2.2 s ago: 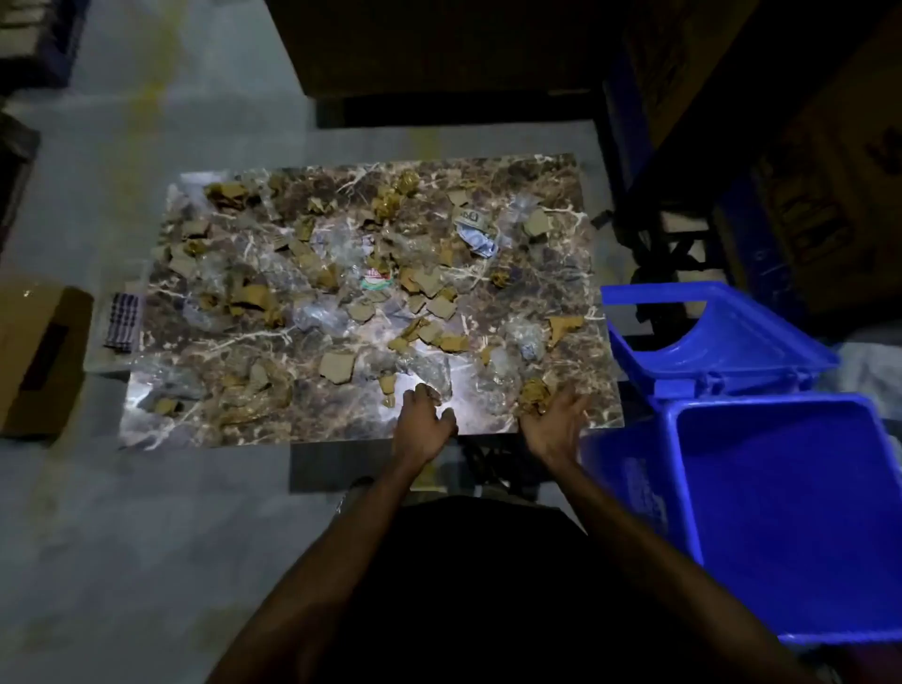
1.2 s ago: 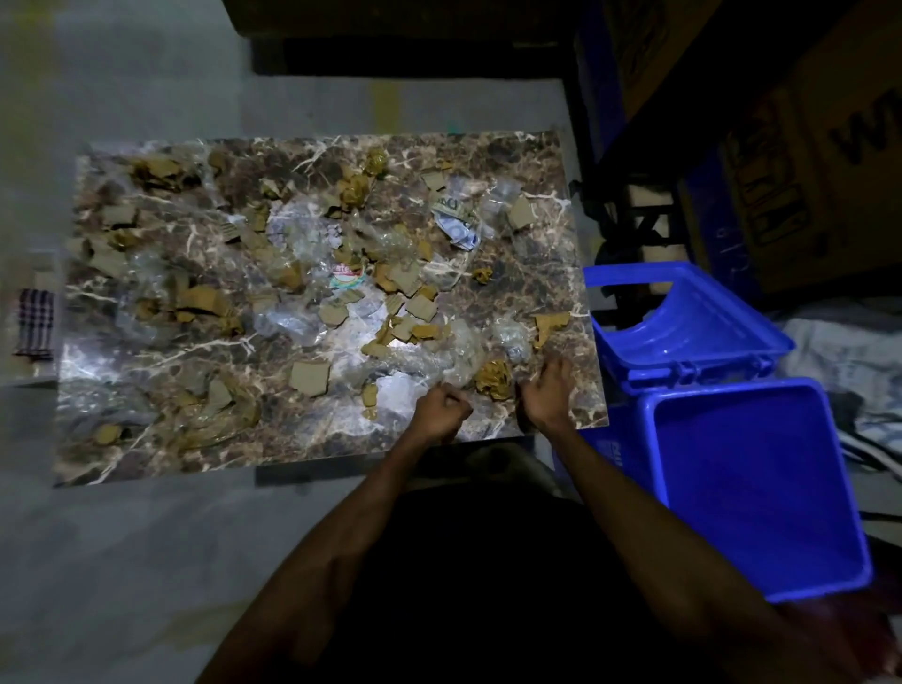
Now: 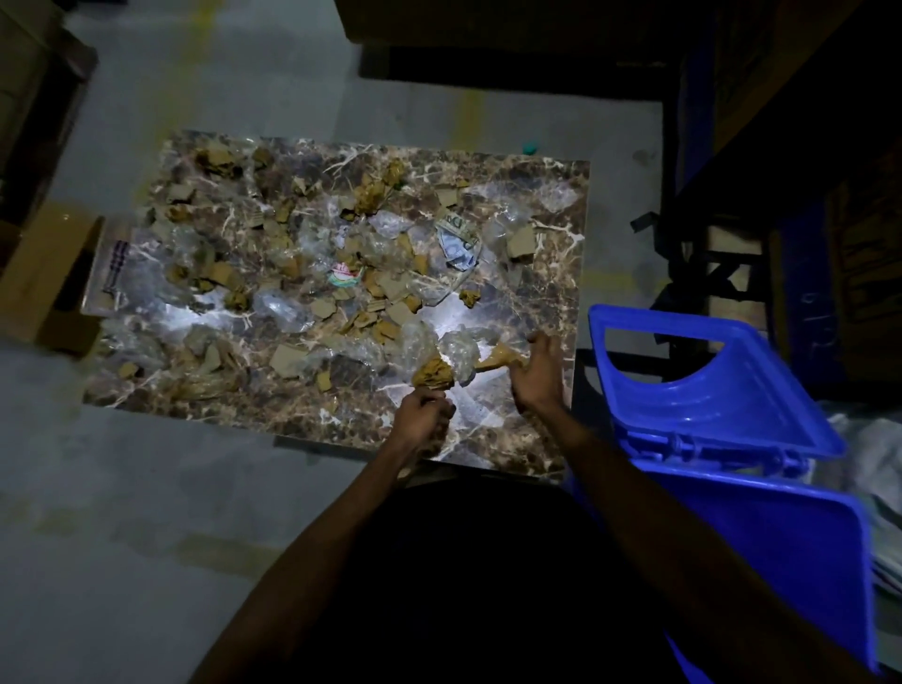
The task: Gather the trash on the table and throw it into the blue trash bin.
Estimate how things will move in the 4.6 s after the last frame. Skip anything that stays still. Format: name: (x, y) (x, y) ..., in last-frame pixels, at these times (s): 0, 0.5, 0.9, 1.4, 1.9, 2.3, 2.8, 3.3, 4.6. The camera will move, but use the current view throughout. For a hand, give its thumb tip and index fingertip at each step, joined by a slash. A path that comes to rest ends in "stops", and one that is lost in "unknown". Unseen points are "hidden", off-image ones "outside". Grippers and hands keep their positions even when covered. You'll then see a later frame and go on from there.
crumpled brown tape ball: (433, 374) (415, 327) (404, 328) hidden hidden hidden hidden hidden hidden
torn brown cardboard strip: (498, 358) (493, 350) (471, 350) (460, 356) (460, 356) hidden hidden hidden hidden
square cardboard piece: (521, 241) (521, 241) (521, 241) (521, 241) (521, 241) (521, 241) (509, 234) (490, 248) (463, 290)
blue and white printed wrapper: (458, 244) (458, 244) (458, 244) (458, 244) (458, 244) (458, 244) (458, 244) (435, 228) (405, 212)
left hand: (447, 408)/(442, 409) (426, 359)/(417, 347) (428, 372)/(429, 372) (410, 317)/(411, 316) (455, 303)/(458, 282) (447, 303)/(448, 292) (447, 306)/(449, 284) (435, 279)/(434, 260) (420, 259)/(422, 241)
right hand: (515, 364)/(526, 343) (537, 349)/(541, 335) (495, 342)/(495, 333) (466, 330)/(465, 318) (473, 301)/(480, 289) (531, 292)/(541, 269) (521, 270)/(528, 251) (525, 267)/(528, 253) (505, 221)/(511, 209)

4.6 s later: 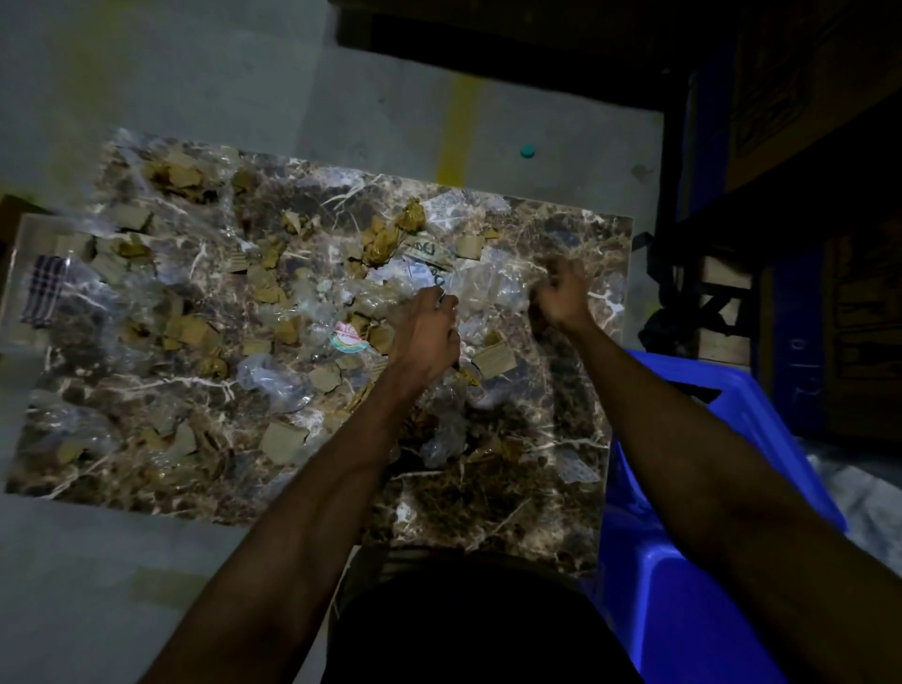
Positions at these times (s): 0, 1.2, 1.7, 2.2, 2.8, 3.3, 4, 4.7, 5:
torn brown cardboard strip: hidden hidden (489, 458) (471, 435) stops
bunch of clear plastic and cardboard scraps: (180, 448) (180, 448) (180, 448) (180, 448) (180, 448) (180, 448) (180, 448) (180, 448) (189, 431)
left hand: (447, 334)/(448, 309) (429, 370)/(435, 338) (393, 479)/(392, 447) (349, 530)/(337, 503) (289, 528)/(279, 500) (256, 534)/(255, 500) (220, 543)/(223, 507) (127, 508)/(139, 488) (106, 511)/(116, 481)
right hand: (541, 286)/(544, 269) (506, 404)/(512, 394) (505, 467)/(500, 469) (466, 531)/(472, 510) (351, 550)/(354, 533) (321, 493)/(319, 495) (275, 494)/(265, 503) (205, 514)/(187, 522) (218, 471)/(209, 467)

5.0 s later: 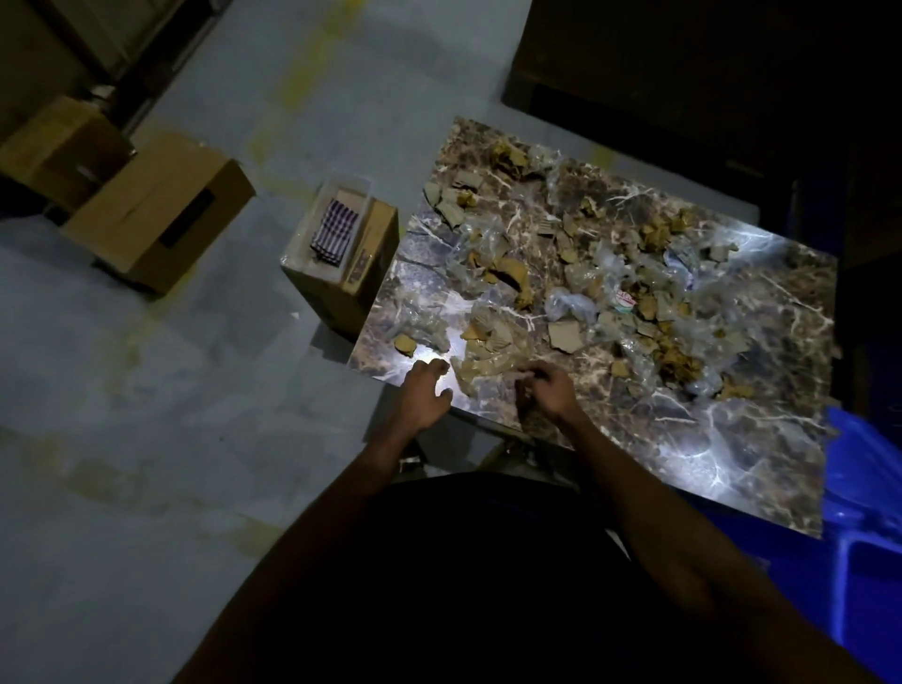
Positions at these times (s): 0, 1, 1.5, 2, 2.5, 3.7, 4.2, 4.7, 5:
small tan cardboard scrap: (404, 344) (404, 344) (404, 344) (447, 316) (457, 316) hidden hidden hidden hidden
bunch of clear plastic and cardboard scraps: (493, 350) (519, 305) stops
left hand: (447, 394)/(443, 375) (407, 393)/(395, 373) (382, 367)/(373, 346) (360, 359)/(373, 332) (358, 350)/(377, 309) (386, 327)/(408, 255) (387, 280)/(408, 246) (394, 267)/(424, 204) (397, 256)/(423, 214)
right hand: (528, 383)/(522, 377) (444, 392)/(433, 388) (408, 395)/(392, 384) (424, 354)/(414, 343) (429, 331)/(432, 328) (438, 294)/(445, 289) (455, 278)/(456, 270) (447, 255)/(451, 249) (431, 202)/(426, 207)

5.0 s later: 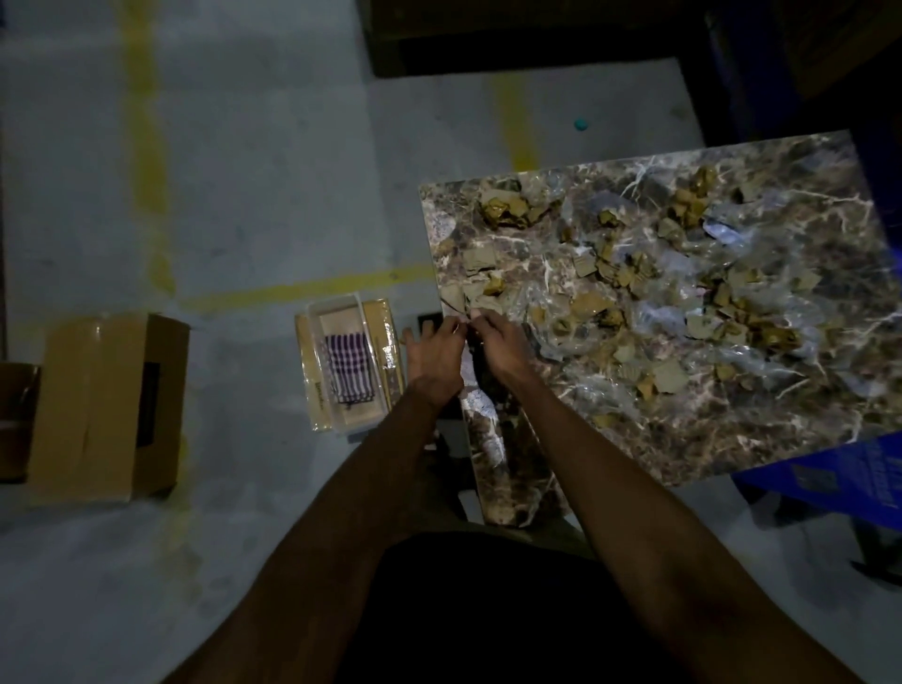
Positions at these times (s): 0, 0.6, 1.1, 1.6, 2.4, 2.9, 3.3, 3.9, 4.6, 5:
brown tape and cardboard clump: (505, 207) (505, 207) (505, 207) (505, 207) (526, 265) (550, 299) stops
bunch of clear plastic and cardboard scraps: (622, 361) (622, 361) hidden hidden hidden hidden hidden (656, 357) (674, 376) (670, 368)
left hand: (464, 392)/(461, 328) (461, 365)/(461, 338) (470, 344)/(450, 297) (450, 310)/(455, 249) (451, 317)/(452, 254) (507, 362)/(509, 333) (557, 425)/(547, 391) (597, 467)/(588, 444) (682, 423)/(657, 418) (711, 419)/(699, 411)
right hand: (476, 324)/(469, 328) (446, 285)/(442, 301) (483, 248)/(480, 254) (520, 237)/(515, 239) (540, 236)/(542, 213) (588, 312)/(580, 288) (616, 357)/(596, 330) (639, 423)/(629, 384) (715, 410)/(699, 387) (737, 404)/(734, 374)

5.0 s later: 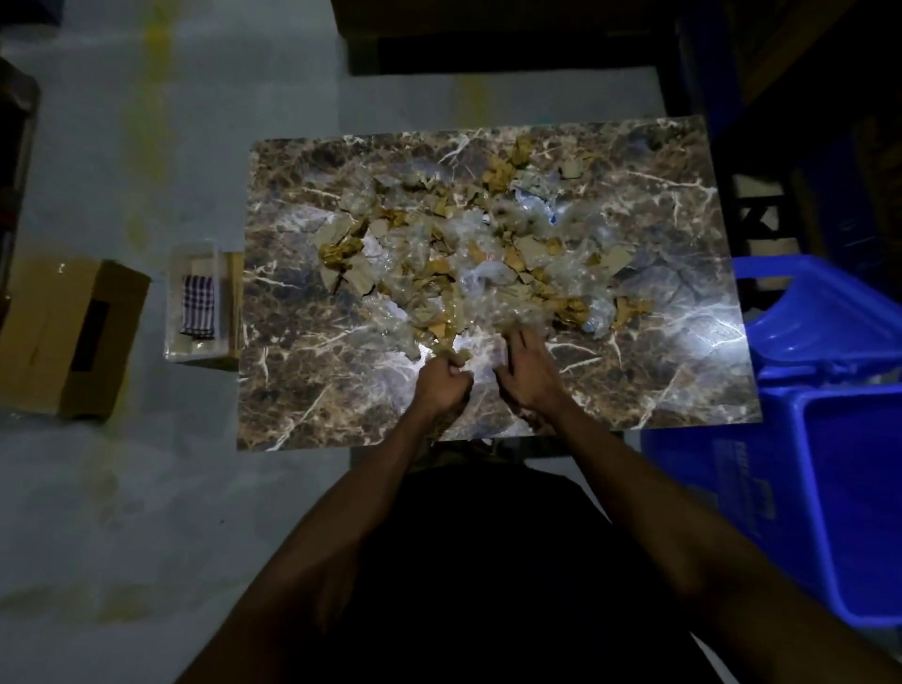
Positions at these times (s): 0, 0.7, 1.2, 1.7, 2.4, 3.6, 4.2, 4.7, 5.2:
torn brown cardboard strip: (631, 309) (631, 309) (594, 314) (606, 319) stops
blue and white printed wrapper: (536, 206) (536, 206) (536, 206) (536, 206) (536, 206) hidden (516, 220) (509, 217) (505, 219)
crumpled yellow-brown tape wad: (498, 175) (498, 175) (498, 175) (498, 175) (498, 175) (472, 184) (495, 191) (476, 200) (476, 200)
left hand: (467, 378)/(464, 371) (517, 334)/(518, 332) (555, 341)/(541, 332) (563, 327)/(560, 327) (521, 261)/(526, 260) (465, 183)/(452, 174) (491, 208)/(476, 197) (429, 187)/(397, 163) (424, 207)/(414, 191)
right hand: (497, 366)/(508, 339) (560, 344)/(559, 331) (602, 328)/(603, 313) (600, 287)/(608, 262) (590, 244)/(590, 234) (479, 177)/(483, 179) (537, 180)/(545, 180) (511, 180)/(512, 172) (490, 205)/(499, 190)

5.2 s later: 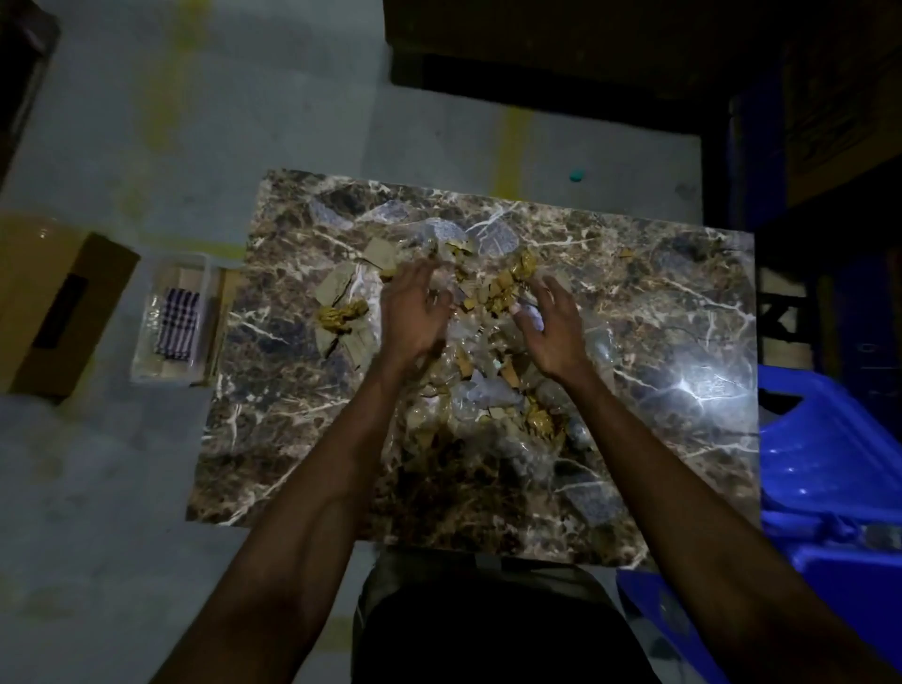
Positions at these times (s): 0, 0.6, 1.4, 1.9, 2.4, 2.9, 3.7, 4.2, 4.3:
bunch of clear plastic and cardboard scraps: (433, 422) (433, 422) (448, 452) (437, 443) (425, 420) (425, 395) (504, 399) (646, 476) (693, 496)
left hand: (445, 290)/(437, 266) (384, 373)/(356, 356) (427, 488)/(410, 456) (402, 440)/(380, 418) (432, 443)/(427, 416) (428, 408)/(430, 385) (505, 417)/(499, 378) (662, 499)/(650, 444) (682, 527)/(685, 472)
right hand: (518, 305)/(529, 282) (507, 396)/(529, 364) (494, 488)/(515, 443) (471, 468)/(486, 435) (420, 446)/(437, 418) (428, 417)/(431, 381) (515, 430)/(522, 381) (668, 516)/(671, 462) (714, 538)/(715, 484)

